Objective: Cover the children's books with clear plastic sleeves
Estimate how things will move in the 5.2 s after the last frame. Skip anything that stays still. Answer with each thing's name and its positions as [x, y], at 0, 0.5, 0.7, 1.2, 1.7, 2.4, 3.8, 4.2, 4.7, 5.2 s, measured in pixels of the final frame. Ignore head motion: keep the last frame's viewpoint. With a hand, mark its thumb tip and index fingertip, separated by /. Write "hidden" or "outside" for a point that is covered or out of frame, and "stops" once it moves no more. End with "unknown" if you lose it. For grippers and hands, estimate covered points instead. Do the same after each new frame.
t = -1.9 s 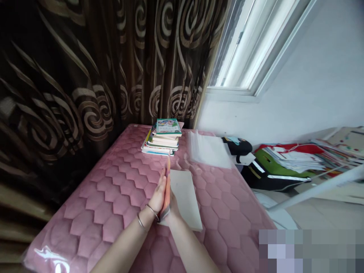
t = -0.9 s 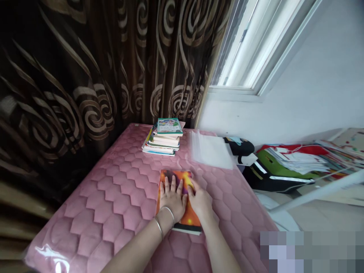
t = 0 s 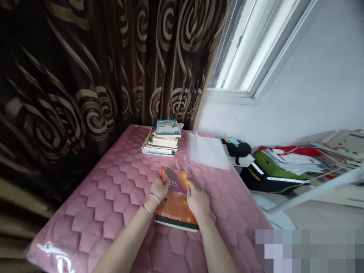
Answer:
orange and purple paperback book: [177, 198] [175, 198] [176, 199] [174, 199] [173, 199] [173, 199] [175, 197] [178, 184] [172, 194] [172, 197]
clear plastic book sleeve: [159, 194] [157, 196] [157, 196] [156, 196] [155, 197] [154, 196] [156, 195] [161, 188] [173, 178] [172, 178]
left hand: [167, 180]/[163, 180] [162, 182]/[160, 175] [176, 186]/[177, 176] [168, 180]/[164, 169] [167, 198]/[166, 183] unknown
right hand: [190, 187]/[187, 181] [189, 186]/[187, 177] [189, 187]/[185, 178] [189, 187]/[184, 178] [167, 186]/[165, 177] [165, 197]/[169, 184] [183, 196]/[181, 195] [183, 183]/[184, 179] [182, 210]/[173, 207] [181, 215]/[173, 208]

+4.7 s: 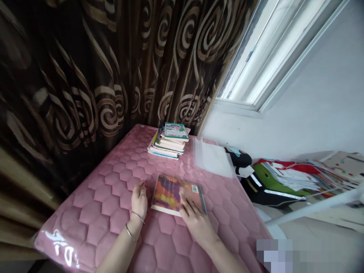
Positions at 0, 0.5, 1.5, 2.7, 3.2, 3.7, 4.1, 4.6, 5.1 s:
orange and purple paperback book: [177, 196] [178, 198] [176, 203] [179, 205] [179, 205] [176, 202] [176, 203] [180, 203] [180, 203]
clear plastic book sleeve: [179, 180] [179, 180] [180, 182] [177, 171] [178, 176] [178, 175] [179, 175] [181, 172] [181, 172]
left hand: [142, 188]/[145, 180] [151, 182]/[155, 179] [159, 181]/[165, 182] [159, 180]/[162, 176] [159, 180]/[163, 178] [160, 180]/[163, 178] [161, 183]/[164, 180] [166, 224]/[177, 203] [165, 222]/[176, 204]
right hand: [188, 212]/[179, 208] [187, 217]/[178, 209] [187, 225]/[178, 217] [185, 154]/[185, 156] [185, 175]/[182, 175] [189, 231]/[184, 210] [190, 226]/[184, 210] stops

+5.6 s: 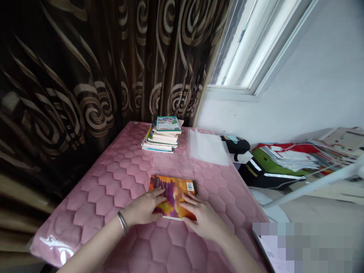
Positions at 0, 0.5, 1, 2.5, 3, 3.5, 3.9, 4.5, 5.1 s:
left hand: [159, 216]/[168, 199] [160, 215]/[169, 200] [163, 211]/[169, 206] [156, 163]/[153, 164] [160, 160]/[160, 161] [160, 173]/[153, 157] [160, 173]/[154, 159] [160, 171]/[153, 159] [159, 170]/[153, 158]
right hand: [184, 218]/[178, 204] [184, 217]/[178, 205] [182, 217]/[179, 205] [163, 182]/[163, 169] [164, 183]/[161, 172] [162, 186]/[159, 177] [163, 184]/[159, 175] [189, 173]/[195, 163] [187, 173]/[195, 163]

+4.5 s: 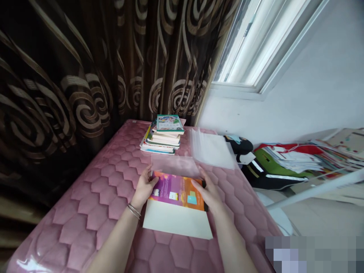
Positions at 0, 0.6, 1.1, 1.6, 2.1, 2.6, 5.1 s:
right hand: [192, 179]/[198, 168] [191, 180]/[199, 167] [191, 178]/[198, 167] [194, 179]/[198, 169] [193, 180]/[198, 169] [193, 179]/[196, 170] [190, 181]/[193, 174]

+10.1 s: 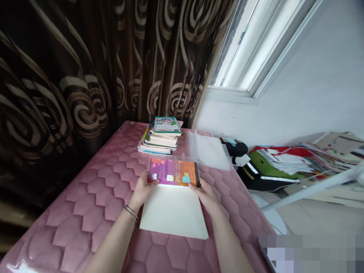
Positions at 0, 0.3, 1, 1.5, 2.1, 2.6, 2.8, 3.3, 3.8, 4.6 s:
left hand: [160, 179]/[155, 170] [160, 178]/[155, 171] [160, 179]/[154, 171] [159, 178]/[156, 174] [159, 179]/[155, 173] [159, 179]/[157, 174] [159, 178]/[157, 174] [159, 178]/[156, 177] [155, 177]/[151, 172] [180, 248]/[180, 217]

